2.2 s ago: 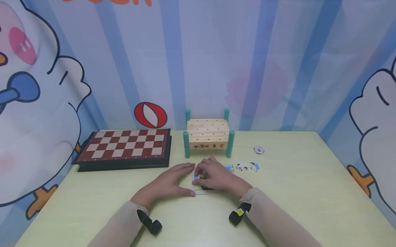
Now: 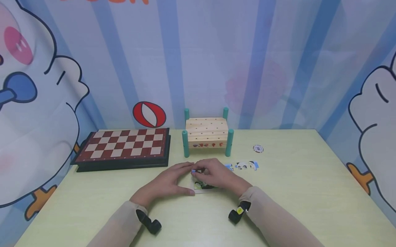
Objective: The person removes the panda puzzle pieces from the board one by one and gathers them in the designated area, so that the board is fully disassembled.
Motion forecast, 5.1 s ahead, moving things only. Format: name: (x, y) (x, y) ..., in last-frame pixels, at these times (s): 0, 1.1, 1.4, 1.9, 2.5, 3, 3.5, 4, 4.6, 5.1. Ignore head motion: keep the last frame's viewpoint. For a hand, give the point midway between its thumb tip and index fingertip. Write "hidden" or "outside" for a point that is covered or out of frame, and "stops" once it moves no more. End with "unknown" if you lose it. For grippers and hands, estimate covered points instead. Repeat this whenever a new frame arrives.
blue and green panda puzzle piece: (197, 172) (207, 170) (224, 169) (231, 174) (230, 177) (231, 178) (230, 178) (230, 179) hidden hidden
right hand: (192, 169) (203, 166) (218, 166) (226, 172) (225, 173) (225, 173) (225, 173) (225, 171) (218, 174) (204, 172)

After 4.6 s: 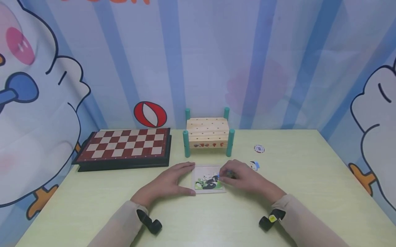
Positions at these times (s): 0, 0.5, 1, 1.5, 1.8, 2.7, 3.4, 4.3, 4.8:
right hand: (218, 174) (205, 173) (205, 174) (206, 173) (206, 173) (206, 173) (204, 172) stops

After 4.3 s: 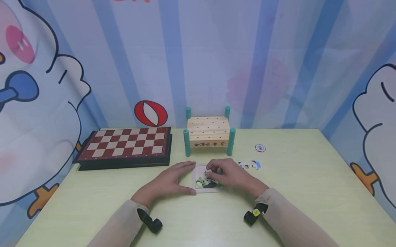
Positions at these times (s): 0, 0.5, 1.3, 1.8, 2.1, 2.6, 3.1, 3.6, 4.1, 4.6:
black and white panda puzzle piece: (209, 173) (209, 173) (210, 172) (214, 171) (223, 169) (243, 171) (248, 175) stops
right hand: (205, 170) (205, 169) (206, 168) (210, 166) (218, 165) (238, 166) (242, 170) stops

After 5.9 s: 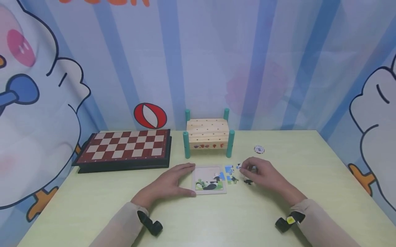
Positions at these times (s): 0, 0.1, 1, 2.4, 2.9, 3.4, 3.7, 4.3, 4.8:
right hand: (237, 167) (233, 167) (215, 170) (216, 172) (216, 172) (215, 171) (215, 170) (215, 170) (218, 169)

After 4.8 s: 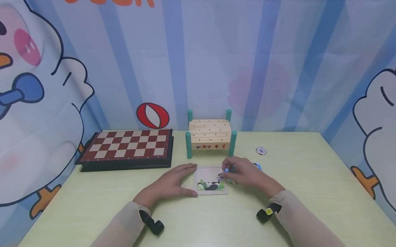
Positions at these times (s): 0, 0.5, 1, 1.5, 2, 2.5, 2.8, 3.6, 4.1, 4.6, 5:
blue and black panda puzzle piece: (224, 174) (240, 172) (264, 178) (266, 180) stops
right hand: (220, 169) (235, 169) (257, 174) (259, 176) (257, 175) (256, 174) (256, 174) (256, 175) (256, 175) (256, 175) (257, 171)

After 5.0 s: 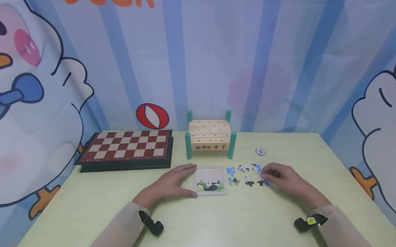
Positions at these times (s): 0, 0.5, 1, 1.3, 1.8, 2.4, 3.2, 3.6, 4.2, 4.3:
right hand: (256, 172) (259, 170) (258, 170) (256, 170) (224, 175) (197, 177) stops

